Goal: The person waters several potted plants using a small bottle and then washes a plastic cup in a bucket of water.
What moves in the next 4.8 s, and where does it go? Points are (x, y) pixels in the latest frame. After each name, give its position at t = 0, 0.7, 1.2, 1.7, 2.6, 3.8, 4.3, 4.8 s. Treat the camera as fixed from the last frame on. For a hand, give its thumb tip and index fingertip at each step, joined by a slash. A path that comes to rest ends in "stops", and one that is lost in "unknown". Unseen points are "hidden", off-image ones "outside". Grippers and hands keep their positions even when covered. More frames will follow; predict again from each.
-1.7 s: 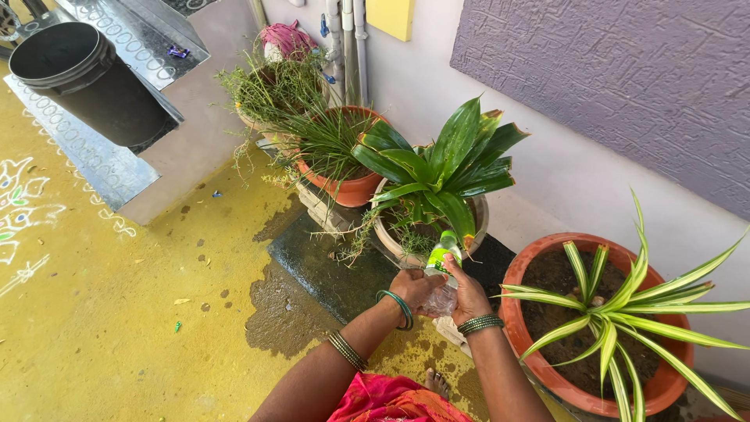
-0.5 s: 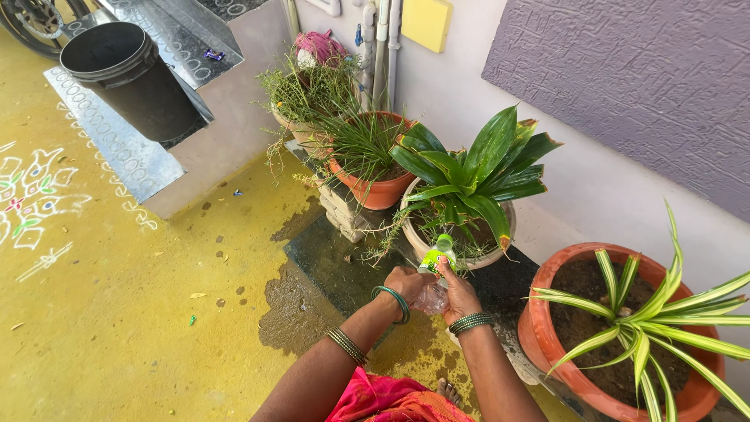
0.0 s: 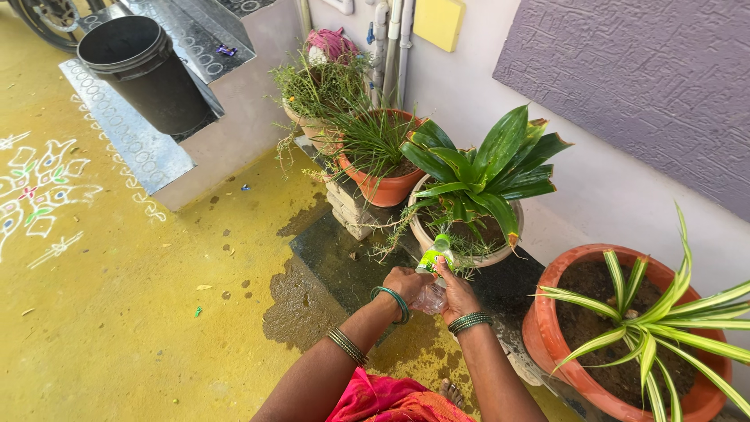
small clear plastic bottle with green label: (432, 277) (465, 279) (481, 275) (520, 271) (518, 274) stops
green bottle cap: (442, 240) (478, 245) (489, 241) hidden hidden hidden hidden hidden
left hand: (433, 275)/(427, 280) (468, 278)/(458, 282) (483, 275)/(476, 279) (510, 261)/(514, 281) (511, 266)/(516, 281) (512, 268)/(518, 282) (518, 271)/(520, 285) (517, 274)/(520, 285)
right hand: (443, 258)/(432, 266) (477, 263)/(463, 270) (490, 258)/(476, 267) (530, 263)/(516, 269) (526, 265)/(515, 270) stops

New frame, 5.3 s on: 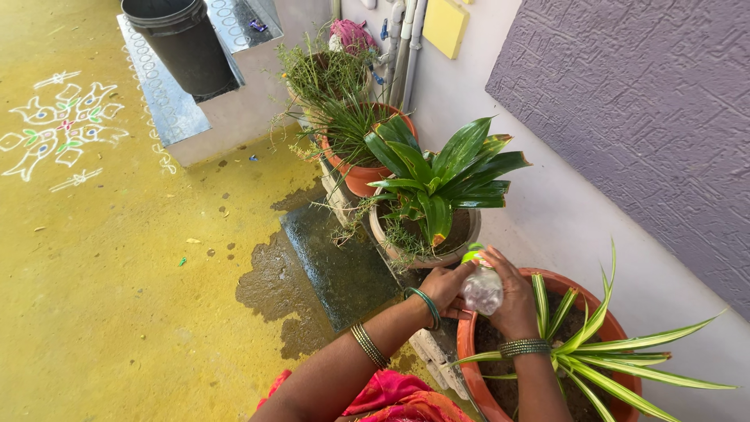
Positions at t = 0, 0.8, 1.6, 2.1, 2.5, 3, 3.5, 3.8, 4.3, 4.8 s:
small clear plastic bottle with green label: (480, 284) (620, 322) (431, 316) (395, 334) (386, 391) (289, 347) (214, 317) (225, 295) (247, 247) (229, 201)
green bottle cap: (475, 249) (554, 318) (430, 252) (402, 274) (401, 382) (288, 348) (200, 310) (224, 290) (250, 238) (215, 181)
left hand: (471, 258)/(476, 284) (502, 298)/(507, 321) (422, 280)/(442, 288) (403, 342)/(407, 311) (386, 417)/(385, 361) (292, 367)/(296, 321) (215, 337)/(223, 297) (223, 311)/(230, 273) (241, 265)/(260, 233) (219, 218)/(245, 188)
right hand: (467, 296)/(482, 252) (594, 312)/(614, 321) (433, 331)/(446, 285) (431, 349)/(444, 326) (384, 391)/(403, 371) (272, 350)/(297, 350) (183, 312)/(212, 316) (206, 283)/(234, 304) (233, 233)/(258, 249) (202, 175)/(224, 185)

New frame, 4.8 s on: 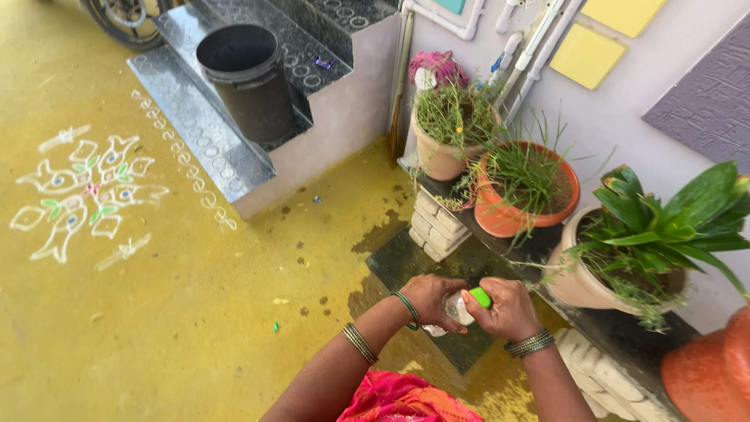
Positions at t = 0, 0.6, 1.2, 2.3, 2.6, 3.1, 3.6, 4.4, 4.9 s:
small clear plastic bottle with green label: (457, 308) (367, 238) (342, 154) (289, 103) (281, 108) (286, 82) (286, 74) (249, 61) (256, 54)
green bottle cap: (479, 298) (377, 222) (350, 137) (293, 86) (278, 88) (286, 62) (291, 57) (251, 41) (267, 51)
left hand: (461, 334)/(464, 286) (367, 256)/(371, 218) (346, 164)/(340, 143) (289, 111)/(291, 92) (280, 116)/(286, 99) (286, 89)/(288, 72) (286, 82)/(289, 65) (247, 69)/(254, 54) (256, 63)/(264, 46)
right hand: (463, 293)/(489, 301) (362, 214)/(384, 225) (342, 138)/(363, 146) (281, 84)/(301, 92) (273, 91)/(278, 85) (278, 64)/(288, 61) (283, 57)/(297, 57) (247, 44)/(249, 40) (272, 54)/(278, 59)

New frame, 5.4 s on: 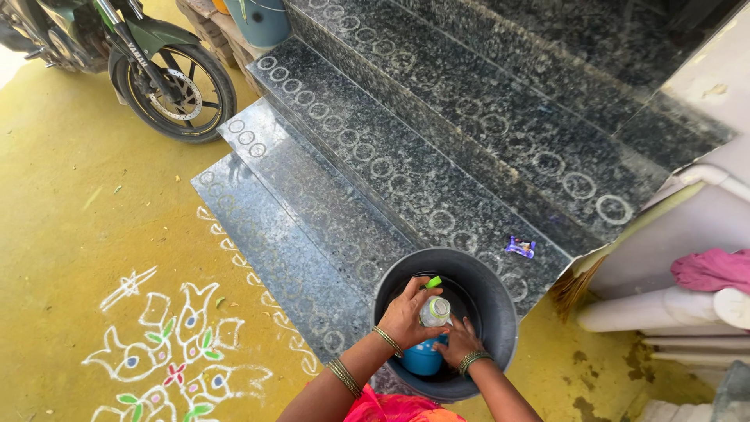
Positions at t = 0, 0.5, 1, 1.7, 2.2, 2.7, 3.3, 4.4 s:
small clear plastic bottle with green label: (435, 312) (394, 301) (396, 295) (431, 269) (421, 283) (430, 296) stops
green bottle cap: (432, 282) (400, 272) (402, 268) (428, 246) (417, 261) (428, 275) stops
blue plastic mug with white squares: (424, 355) (435, 326) (434, 326) (470, 317) (436, 305) (399, 305) (387, 294) (362, 280)
left hand: (445, 332)/(441, 287) (401, 325)/(405, 281) (403, 323)/(406, 278) (442, 290)/(433, 249) (427, 301)/(425, 267) (432, 307)/(432, 281) (433, 312)/(435, 280) (431, 317)/(435, 280)
right hand: (435, 342)/(442, 319) (417, 320)/(441, 291) (424, 328)/(433, 332) (481, 329)/(501, 332) (470, 341)/(485, 332) (444, 343)/(459, 338) (446, 341)/(463, 336) (439, 338)/(454, 332)

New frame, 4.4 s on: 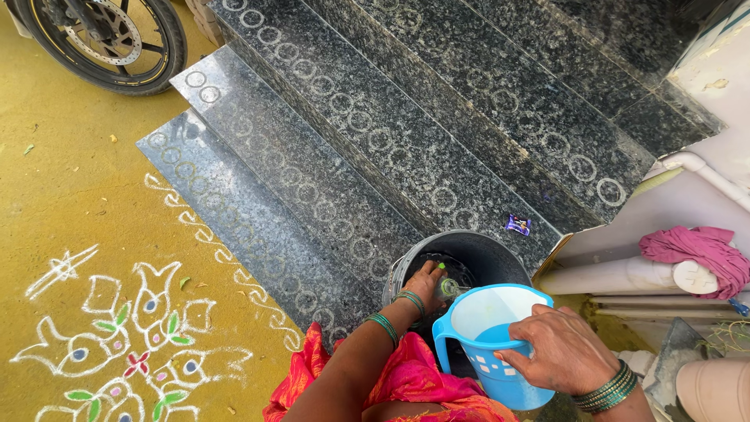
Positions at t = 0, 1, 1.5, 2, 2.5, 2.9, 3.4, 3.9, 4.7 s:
small clear plastic bottle with green label: (446, 290) (448, 290) (447, 292) (445, 289) (445, 287) (442, 291) (447, 312) (440, 302) (432, 302)
green bottle cap: (441, 266) (443, 267) (443, 268) (443, 269) (442, 260) (441, 263) (457, 284) (462, 293) (446, 298)
blue plastic mug with white squares: (502, 342) (496, 326) (499, 333) (509, 339) (521, 318) (505, 305) (533, 290) stops
left hand: (443, 308)/(446, 270) (443, 309)/(448, 272) (443, 311)/(448, 274) (443, 313)/(445, 275) (447, 300)/(447, 266) (446, 302)/(447, 271) (444, 325)/(455, 294) (447, 317)/(446, 283) (440, 316)/(441, 286)
right hand: (502, 358)/(513, 348) (496, 352)/(509, 339) (492, 350)/(504, 333) (490, 349)/(500, 330) (497, 354)/(511, 347) (464, 342)/(472, 334) (454, 290)/(452, 277) (461, 302)/(462, 283) (436, 298)/(455, 294)

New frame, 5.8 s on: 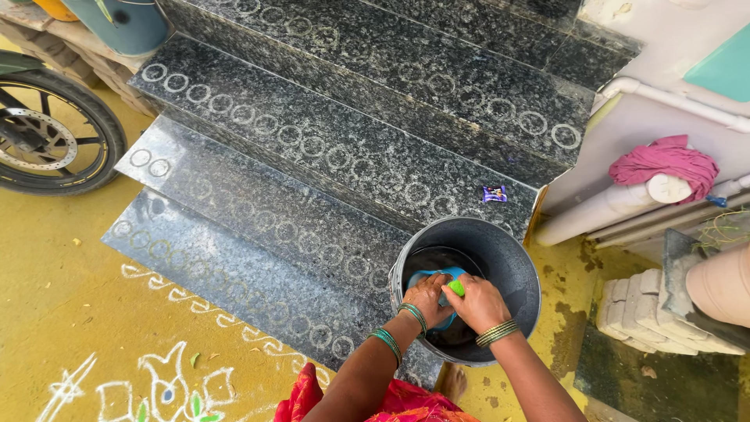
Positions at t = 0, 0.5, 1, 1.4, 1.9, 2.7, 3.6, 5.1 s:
small clear plastic bottle with green label: (446, 297) (445, 296) (437, 297) (439, 297) (438, 299) (435, 304) stops
left hand: (454, 309)/(449, 276) (453, 309)/(445, 278) (445, 309)/(441, 278) (443, 311)/(442, 277) (443, 312)/(441, 279) (440, 315)/(441, 284) stops
right hand: (445, 288)/(462, 285) (452, 296)/(452, 278) (432, 296)/(460, 288) (440, 302)/(459, 286) (442, 301)/(450, 280) (433, 293)/(456, 296) (435, 284)/(454, 300) (436, 281)/(451, 300)

